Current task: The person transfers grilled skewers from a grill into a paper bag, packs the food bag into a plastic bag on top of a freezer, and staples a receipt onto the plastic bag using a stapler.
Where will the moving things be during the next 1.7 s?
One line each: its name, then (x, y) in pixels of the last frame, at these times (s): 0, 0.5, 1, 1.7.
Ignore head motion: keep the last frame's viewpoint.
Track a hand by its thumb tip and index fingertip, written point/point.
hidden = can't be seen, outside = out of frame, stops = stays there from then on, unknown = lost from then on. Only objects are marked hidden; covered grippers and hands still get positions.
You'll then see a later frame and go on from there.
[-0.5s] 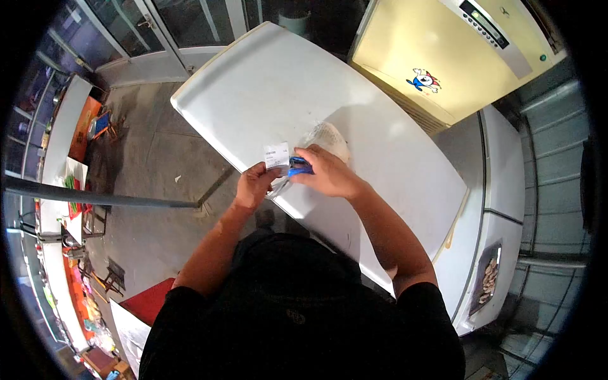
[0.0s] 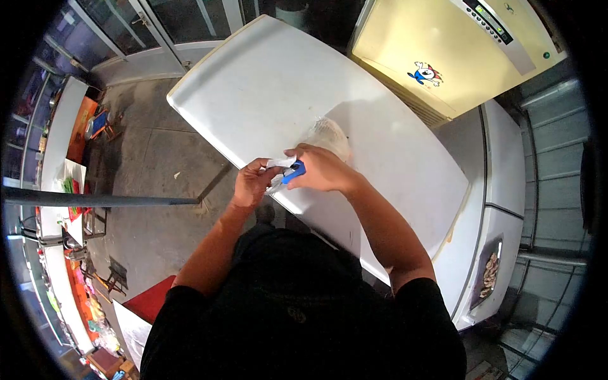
blue stapler: (295, 171) (286, 172) (299, 163) (314, 151)
right hand: (293, 185)/(292, 160) (284, 184)/(284, 163) (290, 178)/(291, 154) (304, 163)/(311, 144)

